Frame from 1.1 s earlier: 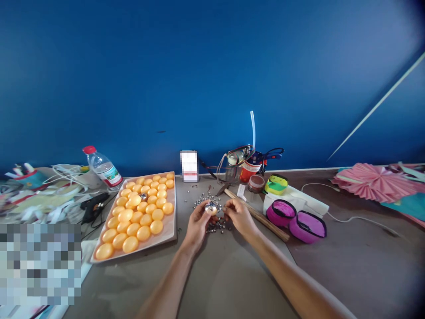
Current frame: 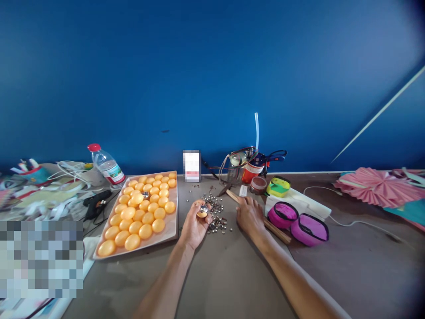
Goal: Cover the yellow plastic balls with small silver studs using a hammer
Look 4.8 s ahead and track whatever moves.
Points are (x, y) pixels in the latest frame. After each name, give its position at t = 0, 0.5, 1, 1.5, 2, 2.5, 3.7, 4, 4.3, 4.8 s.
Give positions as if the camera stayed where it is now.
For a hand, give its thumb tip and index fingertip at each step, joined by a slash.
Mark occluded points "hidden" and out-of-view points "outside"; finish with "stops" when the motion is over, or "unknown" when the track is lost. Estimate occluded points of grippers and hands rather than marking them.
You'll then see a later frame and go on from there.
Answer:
wooden-handled hammer: (254, 213) (254, 213) (245, 209) (225, 212) (226, 210) (226, 213) (235, 207) (245, 210) (252, 215) (251, 215)
left hand: (200, 204)/(203, 204) (197, 203)/(202, 203) (198, 203)/(202, 198) (188, 201)/(200, 204) (187, 201)/(200, 204) (187, 201)/(200, 204) (186, 201)/(200, 204) (193, 202)/(199, 204) stops
right hand: (241, 208)/(238, 199) (244, 207)/(240, 199) (239, 205)/(234, 197) (225, 211)/(222, 213) (226, 212)/(222, 213) (226, 213)/(222, 215) (231, 206)/(228, 203) (236, 204)/(234, 199) stops

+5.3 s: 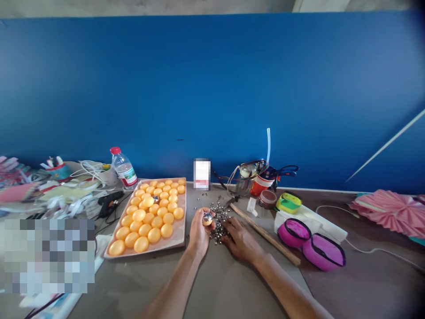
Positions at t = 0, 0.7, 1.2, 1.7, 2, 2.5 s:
yellow ball with silver studs: (207, 219) (208, 219) (209, 219) (212, 216) (214, 216) (220, 220)
left hand: (203, 209)/(209, 212) (205, 210)/(209, 212) (205, 210)/(210, 212) (209, 212)/(211, 206) (211, 212)/(215, 206) (218, 216)/(220, 210)
right hand: (223, 235)/(220, 225) (222, 236)/(217, 231) (227, 229)/(224, 233) (230, 225)/(225, 225) (228, 222)/(229, 223) (229, 222)/(229, 222)

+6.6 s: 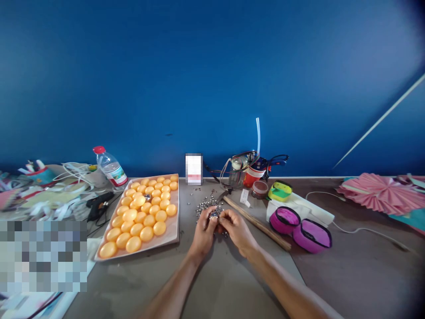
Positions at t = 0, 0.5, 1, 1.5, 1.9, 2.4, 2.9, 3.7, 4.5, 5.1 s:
yellow ball with silver studs: (214, 216) (213, 217) (213, 216) (208, 213) (207, 213) (207, 214) (202, 214) (198, 212) (196, 210) (200, 207)
left hand: (215, 217)/(216, 209) (215, 218)/(215, 209) (210, 211)/(214, 205) (206, 209)/(208, 203) (203, 209)/(207, 201) (203, 213)/(208, 206) (196, 207)/(203, 208) (195, 207)/(196, 206) (195, 204)/(196, 203) (197, 205)/(201, 199)
right hand: (218, 217)/(220, 221) (218, 217)/(223, 223) (221, 214)/(224, 218) (229, 209)/(232, 213) (232, 211)/(232, 213) (232, 211)/(232, 214) (232, 211)/(232, 214) (226, 217)/(221, 215) (224, 221)/(219, 219) (223, 223)/(219, 223)

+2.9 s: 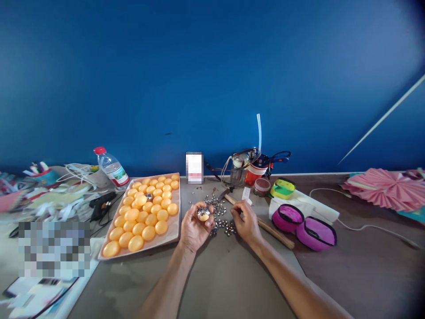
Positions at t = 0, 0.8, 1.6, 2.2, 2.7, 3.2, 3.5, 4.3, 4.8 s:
yellow ball with silver studs: (203, 214) (199, 211) (197, 209) (201, 206) (205, 206) (209, 207) (208, 205) (215, 209) (217, 210)
left hand: (196, 206)/(203, 207) (196, 206)/(197, 205) (196, 203)/(197, 202) (198, 204)/(202, 198) (200, 204)/(206, 198) (206, 207)/(207, 197) (207, 208)/(206, 197) (214, 212)/(214, 204) (215, 213)/(215, 205)
right hand: (233, 210)/(233, 213) (227, 216)/(222, 213) (226, 219)/(220, 217) (224, 221)/(221, 222) (228, 216)/(224, 218) (229, 206)/(230, 210) (228, 210)/(227, 210) (222, 214)/(223, 214) (222, 215)/(223, 218)

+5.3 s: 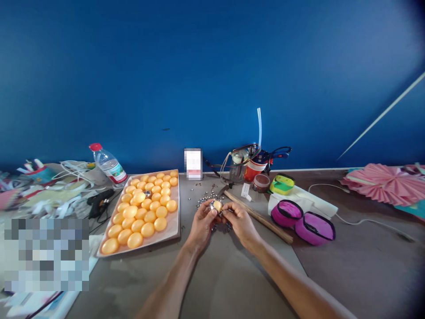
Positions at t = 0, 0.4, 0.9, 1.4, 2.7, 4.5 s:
yellow ball with silver studs: (216, 206) (217, 207) (208, 202) (208, 203) (211, 205) (215, 210)
left hand: (216, 210)/(215, 202) (219, 212)/(216, 203) (206, 203)/(210, 202) (203, 201)/(211, 204) (207, 203)/(213, 201) (211, 207)/(217, 205)

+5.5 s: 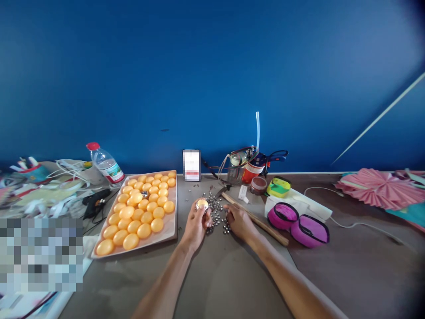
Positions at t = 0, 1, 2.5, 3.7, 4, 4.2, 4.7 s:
yellow ball with silver studs: (202, 206) (202, 205) (211, 208) (206, 205) stops
right hand: (229, 212)/(222, 207) (230, 208)/(227, 206) (217, 212)/(218, 214) (229, 205)/(228, 204) (230, 214)/(225, 214) (231, 218)/(224, 220) (230, 212)/(228, 212)

